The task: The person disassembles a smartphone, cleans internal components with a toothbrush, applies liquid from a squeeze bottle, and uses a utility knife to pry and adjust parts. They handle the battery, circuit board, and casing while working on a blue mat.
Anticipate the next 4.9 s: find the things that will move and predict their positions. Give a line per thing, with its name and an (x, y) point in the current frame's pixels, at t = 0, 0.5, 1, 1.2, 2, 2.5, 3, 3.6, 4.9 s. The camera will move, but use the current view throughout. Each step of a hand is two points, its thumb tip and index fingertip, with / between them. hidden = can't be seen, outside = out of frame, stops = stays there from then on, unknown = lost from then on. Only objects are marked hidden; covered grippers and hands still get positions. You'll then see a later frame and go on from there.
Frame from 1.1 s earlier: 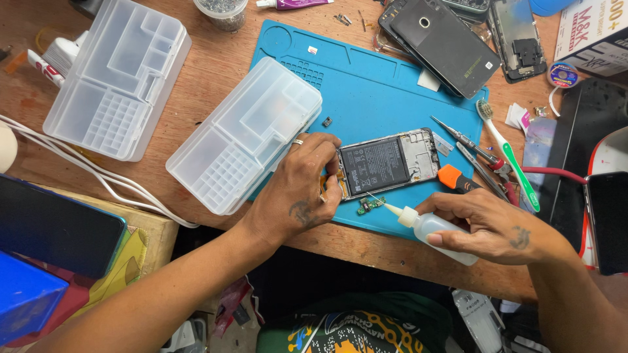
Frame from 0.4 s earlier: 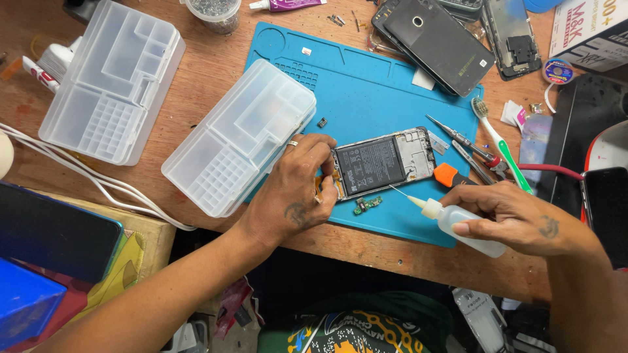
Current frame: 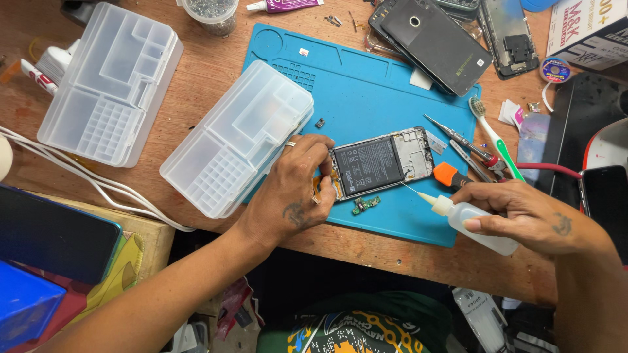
translucent squeeze bottle with needle tip: (474, 223) (516, 175) (540, 78) (526, 79) stops
orange and black utility knife: (457, 180) (457, 180) (457, 180) (457, 180) (470, 188) (454, 187) (411, 181) (395, 193) (434, 175)
left hand: (323, 178)/(324, 175) (324, 178)/(324, 173) (322, 184)/(327, 173) (321, 181)/(328, 177) (331, 188)/(328, 185) (342, 207)/(331, 181) stops
right hand: (463, 223)/(458, 212) (518, 194)/(504, 152) (514, 87)/(549, 76) (503, 87)/(539, 76) (450, 200)/(460, 167) (452, 200)/(454, 175) (427, 194)/(421, 173) (413, 200)/(409, 178) (444, 177)/(438, 164)

